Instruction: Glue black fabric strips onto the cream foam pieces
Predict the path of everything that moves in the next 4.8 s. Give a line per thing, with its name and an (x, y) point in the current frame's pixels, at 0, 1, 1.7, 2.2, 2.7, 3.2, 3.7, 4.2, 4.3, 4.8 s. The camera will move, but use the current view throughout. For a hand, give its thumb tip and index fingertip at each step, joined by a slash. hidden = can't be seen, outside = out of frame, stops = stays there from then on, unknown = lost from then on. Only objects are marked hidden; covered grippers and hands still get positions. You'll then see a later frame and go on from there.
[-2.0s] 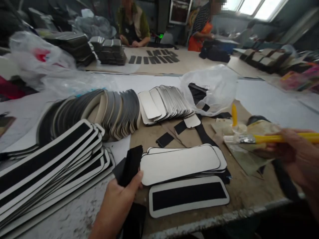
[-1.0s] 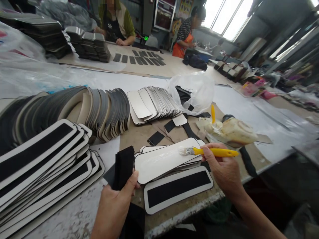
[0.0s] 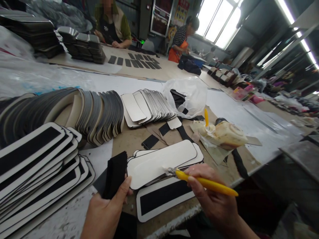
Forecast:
yellow-handled glue brush: (200, 181) (176, 178) (210, 169) (230, 162) (198, 184) (183, 198) (208, 160) (154, 154) (153, 155) (149, 159)
bundle of black fabric strips: (116, 175) (115, 177) (116, 176) (116, 175) (124, 197) (135, 214) (104, 232) (111, 179) (111, 179) (112, 177)
black fabric strip: hidden hidden hidden hidden hidden (162, 185) (202, 184) (170, 166) stops
left hand: (132, 177)/(128, 191) (129, 176)/(129, 193) (131, 177)/(129, 190) (133, 177)/(130, 193) (143, 198)/(149, 207) (163, 212)/(166, 218) (136, 223)/(133, 226) (134, 179)/(132, 182) (133, 178)/(132, 181) (135, 176)/(132, 179)
right hand: (196, 175)/(193, 172) (172, 174)/(169, 175) (199, 166)/(196, 164) (219, 158)/(218, 154) (189, 179)/(186, 184) (170, 187)/(172, 185) (191, 163)/(193, 167) (144, 163)/(153, 164) (143, 163)/(151, 165) (143, 165)/(146, 163)

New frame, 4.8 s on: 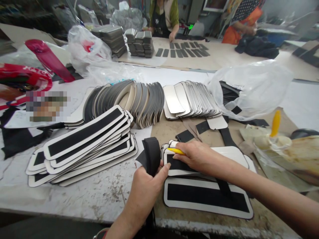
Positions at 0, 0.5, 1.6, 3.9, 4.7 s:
yellow-handled glue brush: (182, 153) (224, 165) (233, 158) (274, 177) (283, 195)
bundle of black fabric strips: (151, 157) (151, 156) (144, 158) hidden (143, 164)
cream foam piece: (205, 162) (203, 164) (193, 168) (191, 169) (206, 175)
black fabric strip: (204, 169) (201, 168) (193, 168) (195, 170) (207, 178)
left hand: (169, 164)/(165, 165) (171, 164)/(165, 159) (163, 168)/(156, 164) unknown
right hand: (176, 156)/(179, 155) (213, 167)/(217, 171) (222, 157)/(229, 158) (250, 167)/(255, 179) (251, 180)/(256, 187)

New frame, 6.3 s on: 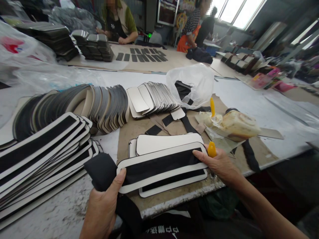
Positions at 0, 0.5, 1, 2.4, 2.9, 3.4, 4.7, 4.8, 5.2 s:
yellow-handled glue brush: (212, 155) (211, 155) (209, 156) (209, 174) (210, 183) (214, 183) stops
bundle of black fabric strips: (102, 173) (102, 173) (100, 174) (103, 186) (107, 189) (113, 193) (109, 191) stops
cream foam piece: (162, 167) (170, 165) (166, 168) (167, 180) (165, 186) (171, 183) stops
black fabric strip: (162, 167) (170, 165) (166, 167) (167, 179) (165, 185) (171, 183) stops
left hand: (125, 168)/(122, 168) (123, 168)/(120, 159) (123, 169)/(121, 166) (127, 184)/(121, 172) (132, 189)/(125, 173) (134, 192)/(130, 192) (132, 194)/(127, 209) (132, 193)/(127, 209) (130, 194)/(124, 212)
right hand: (193, 151)/(198, 158) (196, 150)/(193, 149) (193, 154)/(197, 159) (194, 168)/(197, 174) (194, 176)/(197, 181) (196, 178)/(197, 175) (194, 179)/(197, 176) (194, 179)/(197, 176) (194, 179)/(198, 178)

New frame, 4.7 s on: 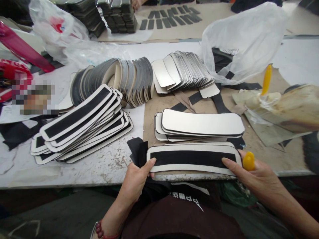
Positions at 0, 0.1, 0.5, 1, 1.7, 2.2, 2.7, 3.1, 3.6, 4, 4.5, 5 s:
yellow-handled glue brush: (247, 167) (248, 166) (250, 168) (244, 164) (247, 158) outside (239, 122) (255, 111) (209, 118) (233, 120) (253, 119) (239, 134)
bundle of black fabric strips: (138, 152) (138, 152) (137, 152) (142, 153) (145, 149) (139, 107) (147, 120) (140, 118) (143, 120) (142, 120) stops
black fabric strip: (193, 158) (193, 158) (194, 158) (194, 157) (198, 153) stops
cream foam piece: (202, 123) (202, 123) (202, 123) (202, 123) (202, 123) (202, 123) (192, 126) (193, 122) stops
left hand: (157, 158)/(153, 169) (157, 158)/(152, 168) (156, 158)/(151, 170) (156, 157)/(152, 174) (158, 155)/(154, 172) (159, 113)/(152, 114) (160, 124)/(157, 124) (160, 120)/(156, 123) (160, 123)/(158, 119) (160, 124)/(157, 117) (160, 125)/(156, 125) (160, 125)/(157, 125)
right hand: (223, 160)/(226, 158) (223, 160)/(226, 158) (224, 160)/(228, 161) (225, 153)/(225, 155) (239, 153)/(235, 151) outside/(295, 121) (231, 120)/(234, 125) (274, 91)/(245, 105) (204, 111)/(204, 116) (221, 112)/(219, 117) (245, 114)/(242, 117) (229, 129)/(222, 126)

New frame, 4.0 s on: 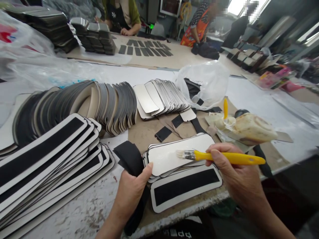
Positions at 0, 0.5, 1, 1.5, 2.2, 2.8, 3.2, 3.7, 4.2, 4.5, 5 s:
yellow-handled glue brush: (220, 157) (231, 151) (226, 168) (190, 162) (233, 167) (183, 212) (210, 205) (203, 158) (165, 152) (163, 151) (161, 151)
bundle of black fabric strips: (130, 159) (129, 161) (129, 161) (128, 163) (129, 165) (141, 209) (161, 209) (121, 177) (132, 160) (130, 160) (129, 160)
black fabric strip: hidden hidden hidden hidden hidden hidden (191, 193) (221, 175) (185, 161) stops
left hand: (151, 161)/(146, 150) (151, 162)/(145, 158) (152, 162)/(147, 159) (149, 162)/(146, 151) (151, 164)/(149, 157) (165, 213)/outside (182, 221)/(186, 235) (147, 180)/(144, 181) (150, 165)/(148, 169) (148, 165)/(147, 169) (151, 163)/(147, 169)
right hand: (210, 149)/(207, 152) (225, 146)/(223, 148) (217, 163)/(211, 160) (189, 156)/(186, 158) (221, 157)/(215, 160) (153, 219)/(163, 211) (201, 180)/(195, 183) (188, 164)/(197, 169) (157, 156)/(159, 158) (155, 156)/(158, 157) (153, 155)/(157, 157)

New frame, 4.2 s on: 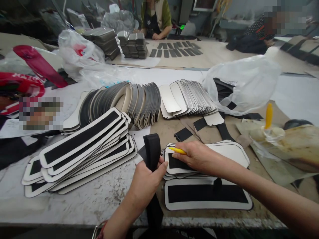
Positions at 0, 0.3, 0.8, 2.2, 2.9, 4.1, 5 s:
yellow-handled glue brush: (183, 152) (181, 151) (179, 151) (249, 168) (249, 167) (284, 183) (282, 195)
bundle of black fabric strips: (152, 152) (150, 152) (150, 152) (142, 163) (144, 166) (140, 162) (140, 164)
cream foam piece: (206, 159) (206, 159) (206, 159) (200, 175) (199, 180) (200, 174) (209, 177)
black fabric strip: (204, 167) (203, 166) (203, 166) (201, 175) (200, 179) (201, 174) (210, 177)
left hand: (168, 160)/(165, 164) (166, 161)/(165, 164) (169, 160)/(164, 164) (170, 174)/(160, 168) (172, 175)/(160, 171) (168, 170)/(158, 165) (163, 170)/(158, 158)
right hand: (175, 155)/(177, 157) (173, 154)/(176, 156) (171, 153)/(175, 155) (233, 167)/(242, 174) (235, 171)/(243, 173) (257, 170)/(265, 186) (249, 177)/(256, 187)

